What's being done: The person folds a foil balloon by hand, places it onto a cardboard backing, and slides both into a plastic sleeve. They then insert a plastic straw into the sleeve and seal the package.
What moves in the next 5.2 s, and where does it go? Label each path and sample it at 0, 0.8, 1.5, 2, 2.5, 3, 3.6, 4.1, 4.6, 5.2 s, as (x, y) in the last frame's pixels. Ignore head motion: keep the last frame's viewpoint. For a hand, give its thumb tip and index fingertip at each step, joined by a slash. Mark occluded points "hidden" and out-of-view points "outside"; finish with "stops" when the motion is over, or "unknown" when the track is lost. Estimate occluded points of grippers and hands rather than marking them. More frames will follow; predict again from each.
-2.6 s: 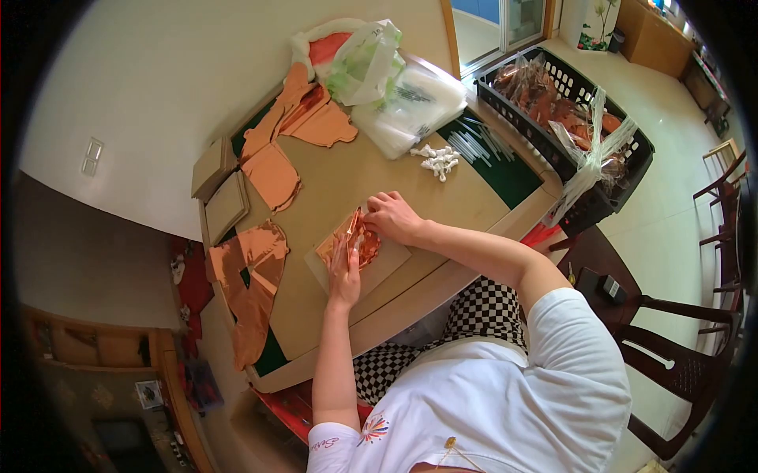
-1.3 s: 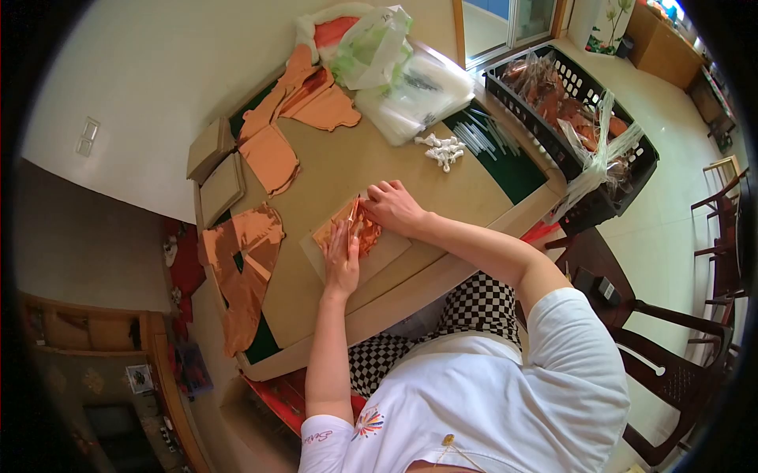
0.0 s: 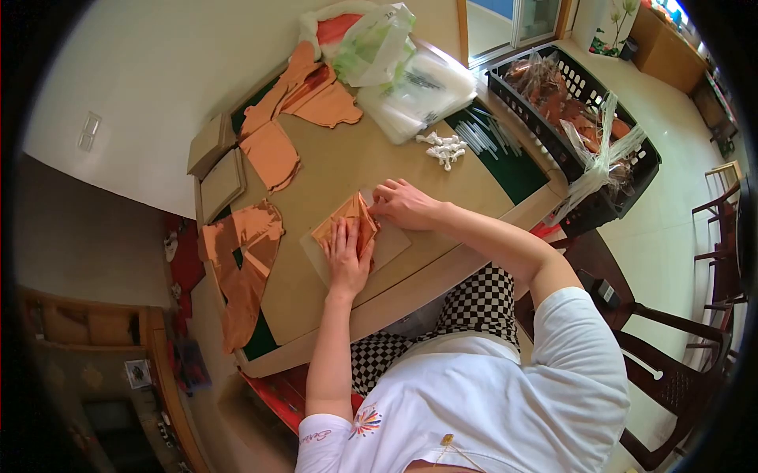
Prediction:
folded copper foil balloon: (348, 228) (352, 231) (351, 235) (355, 236) (354, 228) (358, 220) (356, 217) (355, 223) (357, 216) (348, 229)
left hand: (372, 244)/(352, 220) (383, 249)/(365, 220) (373, 244)/(362, 225) (338, 292)/(336, 284) (349, 279)/(346, 265) (352, 263)/(349, 259) (337, 245)/(332, 241) (355, 264)/(354, 248) (372, 254)/(349, 236) (326, 269)/(323, 258)
right hand: (384, 217)/(372, 213) (377, 216)/(362, 206) (358, 223)/(352, 198) (358, 222)/(351, 199) (358, 221)/(349, 200) (360, 220)/(350, 200) (358, 225)/(349, 201) (357, 225)/(350, 201) (360, 223)/(350, 199) (357, 233)/(349, 200)

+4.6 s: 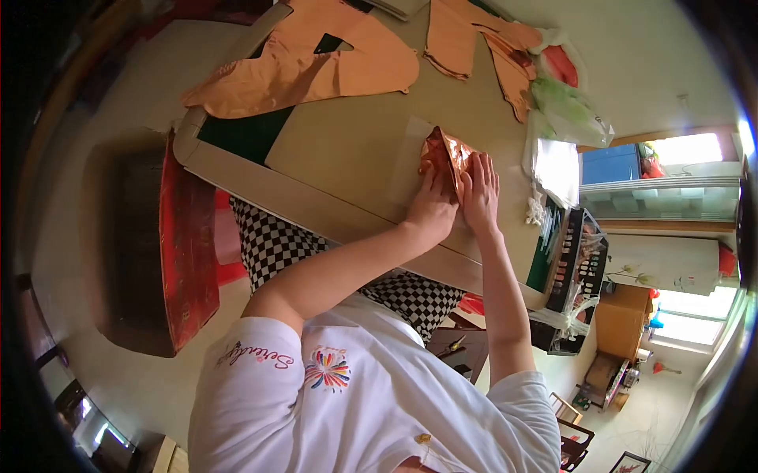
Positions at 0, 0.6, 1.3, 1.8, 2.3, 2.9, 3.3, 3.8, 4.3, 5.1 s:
folded copper foil balloon: (450, 162) (449, 165) (441, 171) stops
left hand: (450, 206)/(455, 174) (455, 185)/(466, 177) (448, 134)/(447, 119) (435, 129)/(428, 125) (435, 140)/(437, 128) (452, 179)/(444, 137) (421, 148)/(416, 116) (449, 176)/(449, 138) (448, 181)/(445, 136) (458, 186)/(470, 160)
right hand: (463, 175)/(477, 155) (456, 178)/(479, 155) (464, 171)/(474, 150) (461, 173)/(473, 151) (458, 173)/(468, 150) (465, 172)/(473, 151) (466, 172)/(474, 151) (461, 174)/(477, 152) (468, 177)/(491, 160) (470, 180)/(491, 165)

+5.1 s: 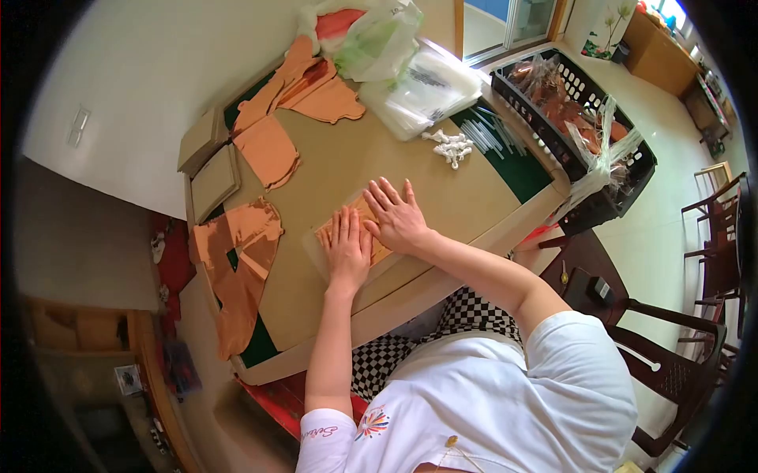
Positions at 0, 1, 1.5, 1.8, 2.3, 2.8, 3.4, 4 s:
clear plastic sleeve with printed text: hidden hidden hidden hidden hidden hidden (411, 100) (349, 150)
left hand: (367, 235)/(352, 211) (389, 255)/(359, 215) (385, 251)/(360, 215) (357, 236)/(346, 217) (383, 251)/(367, 216) stops
right hand: (367, 222)/(368, 189) (407, 216)/(400, 209) (409, 221)/(404, 229) (398, 223)/(389, 211) (396, 225)/(383, 210) (405, 208)/(392, 205) (426, 103)/(430, 100) (383, 158)/(378, 156)

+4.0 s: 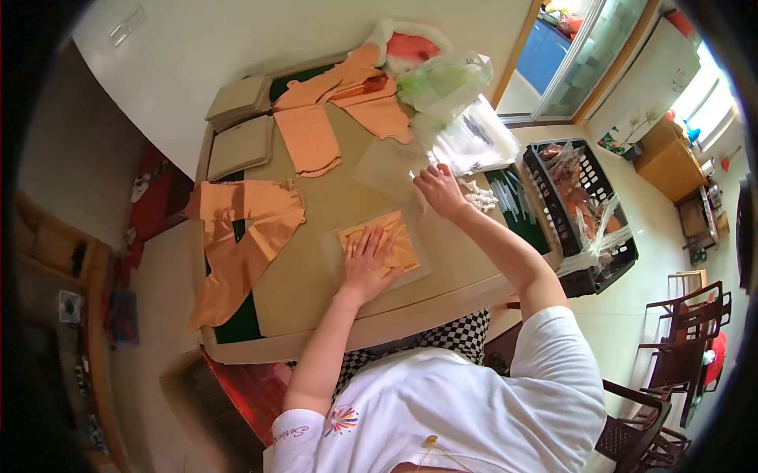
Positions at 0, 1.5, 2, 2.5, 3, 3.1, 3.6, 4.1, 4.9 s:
clear plastic sleeve with printed text: (393, 169) (365, 193) (365, 193) (365, 193) (365, 193) (365, 193) (365, 193) (365, 193) (355, 193)
right hand: (423, 188)/(420, 185) (398, 222)/(398, 217) (444, 250)/(442, 246) (431, 231)/(430, 229) (433, 245)/(435, 236) (418, 245)/(429, 224) (399, 246)/(419, 221) (399, 252)/(415, 246) (415, 249)/(422, 243)

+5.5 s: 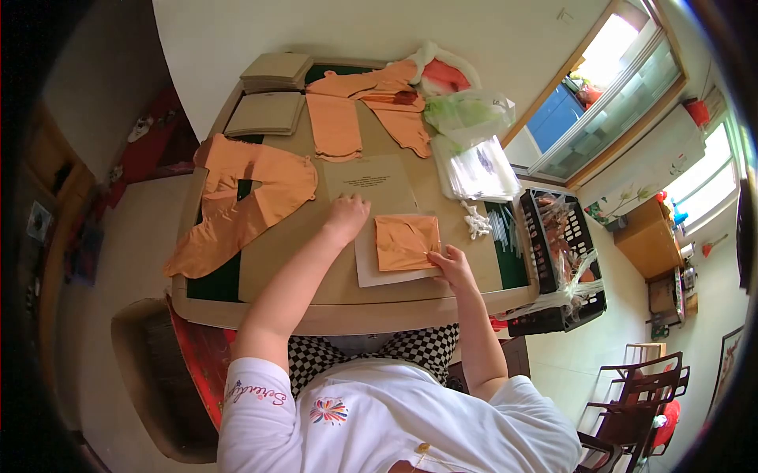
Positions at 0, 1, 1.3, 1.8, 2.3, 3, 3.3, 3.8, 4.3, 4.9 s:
folded copper foil balloon: (407, 242) (462, 249) (469, 264) (467, 278) (401, 285) (397, 273) (395, 269) (395, 272) stops
cardboard backing sheet: (399, 250) (451, 253) (460, 268) (458, 284) (394, 291) (388, 280) (387, 277) (386, 280) stops
clear plastic sleeve with printed text: (368, 186) (376, 198) (376, 215) (378, 218) (384, 221) (382, 216) (382, 217) (379, 219) (373, 219) (369, 216)
left hand: (356, 212)/(356, 207) (391, 240)/(386, 227) (391, 253)/(384, 243) (387, 241)/(391, 234) (394, 243)/(395, 240) (385, 251)/(387, 248) (343, 244)/(342, 242) (341, 250)/(340, 247) (330, 243)/(341, 230) (332, 246)/(337, 232)
right hand: (429, 251)/(434, 250) (478, 265)/(482, 266) (488, 279)/(489, 277) (486, 291)/(488, 287) (424, 295)/(430, 295) (420, 278)/(424, 275) (422, 275)/(423, 273) (421, 276)/(422, 272) (424, 279)/(425, 277) (424, 281)/(427, 278)

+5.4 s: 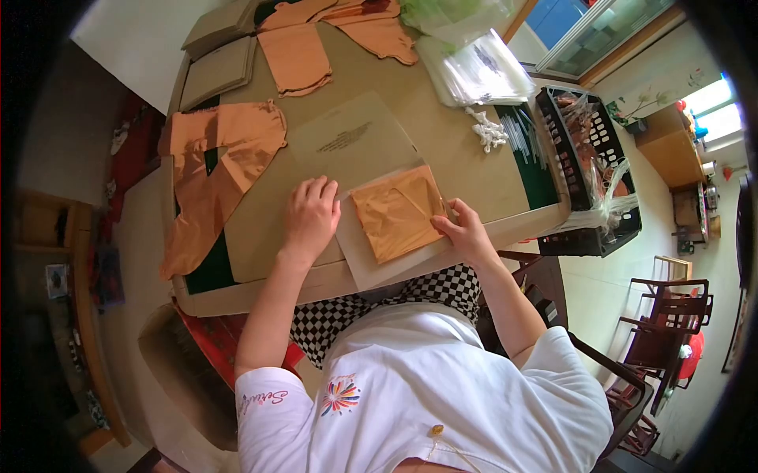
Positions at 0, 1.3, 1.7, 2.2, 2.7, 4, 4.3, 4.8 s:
folded copper foil balloon: (399, 214) (401, 201) (433, 201) (454, 193) (402, 208) (371, 162) (364, 165) (359, 154)
cardboard backing sheet: (392, 225) (394, 212) (423, 212) (440, 202) (392, 216) (358, 163) (353, 165) (350, 155)
clear plastic sleeve with printed text: (352, 145) (360, 135) (359, 134) (360, 131) (366, 137) (350, 130) stops
left hand: (335, 202)/(333, 186) (341, 176)/(341, 173) (347, 177)/(338, 175) (348, 161)/(348, 157) (363, 171)/(361, 167) (319, 179)/(312, 164) (331, 158)/(324, 147) (376, 169)/(383, 162)
right hand: (432, 217)/(435, 211) (433, 205)/(436, 201) (465, 210)/(467, 206) (479, 206)/(484, 202) (431, 215)/(435, 211) (407, 183)/(389, 169) (399, 189)/(383, 180) (387, 193)/(376, 178)

